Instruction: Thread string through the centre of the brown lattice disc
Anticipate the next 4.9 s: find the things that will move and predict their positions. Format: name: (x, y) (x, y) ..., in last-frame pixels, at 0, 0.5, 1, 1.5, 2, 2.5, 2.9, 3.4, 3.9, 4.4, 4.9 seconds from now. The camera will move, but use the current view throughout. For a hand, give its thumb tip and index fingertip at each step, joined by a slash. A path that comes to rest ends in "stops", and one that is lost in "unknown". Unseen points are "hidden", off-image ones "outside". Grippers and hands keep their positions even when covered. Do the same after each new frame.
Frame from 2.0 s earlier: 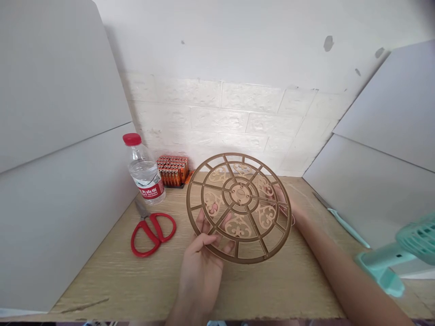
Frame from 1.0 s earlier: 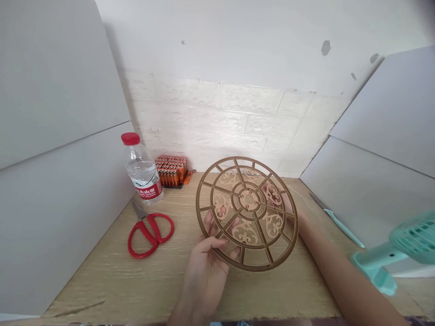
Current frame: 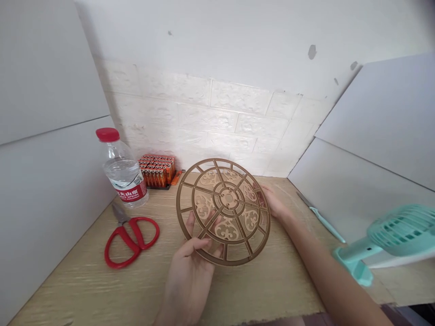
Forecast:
brown lattice disc: (228, 201) (229, 207) (233, 214) (212, 207) (230, 221) (235, 223) (236, 223) (239, 224) (239, 224) (237, 223) (236, 222)
thin pale string: hidden hidden hidden (269, 188) (253, 209) (240, 220) (240, 234) (243, 234) (241, 232) (240, 233) (238, 231)
left hand: (212, 238)/(199, 210) (205, 234)/(196, 213) (195, 227)/(196, 209) (177, 217)/(186, 201) (197, 222)/(202, 206) (201, 222)/(204, 206) (201, 222)/(206, 205) (204, 223)/(204, 207) (204, 224)/(204, 207) (202, 225)/(201, 206) (201, 223)/(200, 205)

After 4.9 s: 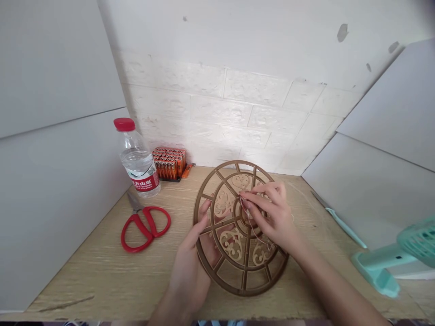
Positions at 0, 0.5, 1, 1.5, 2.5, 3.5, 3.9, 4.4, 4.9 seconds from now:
brown lattice disc: (247, 216) (246, 214) (245, 215) (245, 212) (239, 206) (237, 197) (238, 197) (234, 199) (232, 201)
thin pale string: (249, 225) (248, 223) (245, 217) (245, 211) (248, 209) (250, 208) (253, 209) (250, 211) (249, 215)
left hand: (212, 215)/(211, 197) (210, 216)/(209, 198) (209, 216)/(209, 198) (205, 212)/(209, 195) (199, 206)/(202, 191) (201, 191)/(212, 183) (202, 192)/(213, 183) (198, 195)/(204, 183) (201, 183)/(184, 170)
right hand: (251, 205)/(240, 196) (252, 207)/(241, 200) (249, 207)/(238, 200) (250, 204)/(243, 193) (262, 187)/(262, 177) (269, 179)/(265, 180) (270, 180)/(265, 180) (266, 183)/(263, 182) (266, 184)/(263, 184)

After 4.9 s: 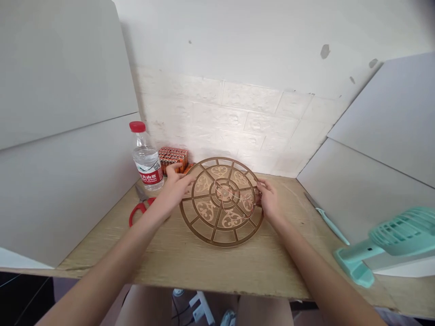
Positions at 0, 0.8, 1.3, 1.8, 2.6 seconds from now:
brown lattice disc: (224, 195) (227, 195) (226, 198) (224, 200) (221, 203)
thin pale string: (239, 207) (243, 211) (242, 214) (241, 214) (239, 219)
left hand: (198, 177)/(185, 166) (207, 173)/(201, 168) (203, 176)/(196, 179) (209, 182)/(198, 169) (211, 192)/(202, 179)
right hand: (256, 182)/(255, 182) (257, 182)/(259, 190) (252, 185)/(255, 193) (252, 185)/(252, 184) (250, 187)/(248, 187)

